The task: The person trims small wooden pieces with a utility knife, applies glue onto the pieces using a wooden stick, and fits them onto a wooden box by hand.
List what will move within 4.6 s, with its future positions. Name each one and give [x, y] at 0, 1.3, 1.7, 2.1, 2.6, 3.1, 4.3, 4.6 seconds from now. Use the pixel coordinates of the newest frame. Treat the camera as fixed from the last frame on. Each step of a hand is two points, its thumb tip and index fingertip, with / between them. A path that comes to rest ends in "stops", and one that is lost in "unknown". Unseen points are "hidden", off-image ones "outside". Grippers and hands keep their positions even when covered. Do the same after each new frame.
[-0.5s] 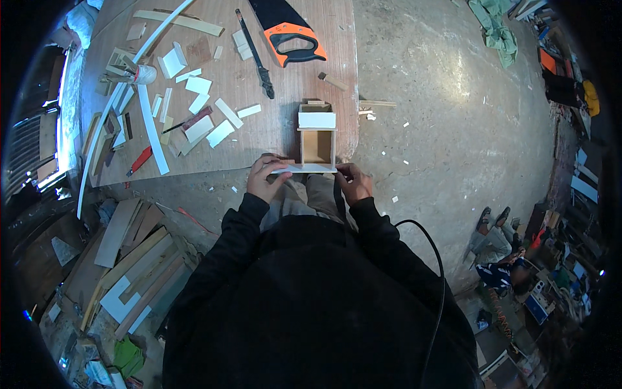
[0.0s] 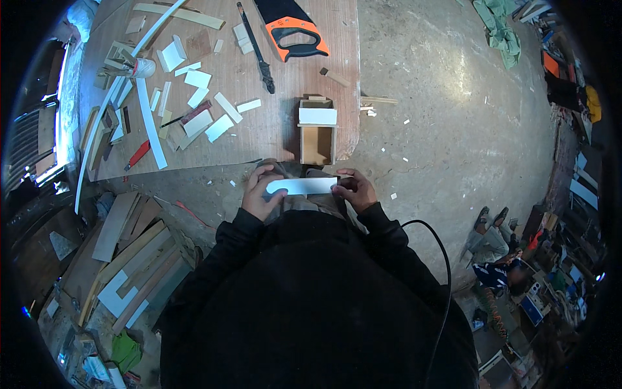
flat wooden strip with one white face: [302, 186] [306, 163] [305, 162] [305, 162] [305, 162] [305, 162] [261, 201] [205, 200]
left hand: [284, 192]/[282, 181] [286, 168]/[288, 162] [292, 168]/[294, 162] [295, 167]/[296, 161] [296, 167]/[297, 163] [298, 167]/[298, 162] [253, 211]/[251, 208] [210, 211]/[204, 210]
right hand: [336, 186]/[337, 179] [334, 167]/[339, 164] [334, 166]/[340, 163] [335, 166]/[339, 163] [334, 166]/[339, 163] [335, 165]/[338, 163] [288, 210]/[275, 200] [236, 204]/[223, 198]

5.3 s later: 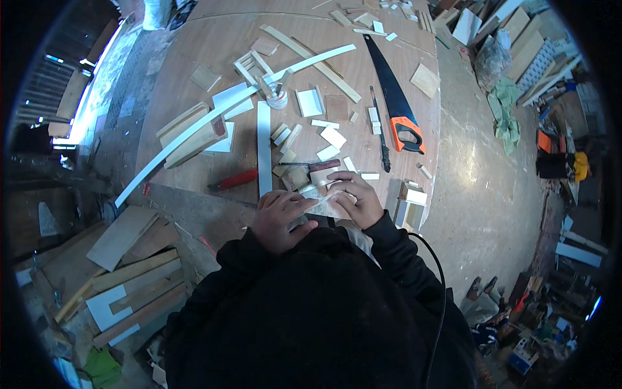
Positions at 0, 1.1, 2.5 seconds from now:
flat wooden strip with one white face: [316, 202] [326, 177] [233, 207]
left hand: [315, 223]/[313, 205] [303, 203]/[303, 176] [231, 231]/[218, 216]
right hand: [335, 197]/[332, 191] [336, 194]/[330, 191] [297, 160]/[302, 152]

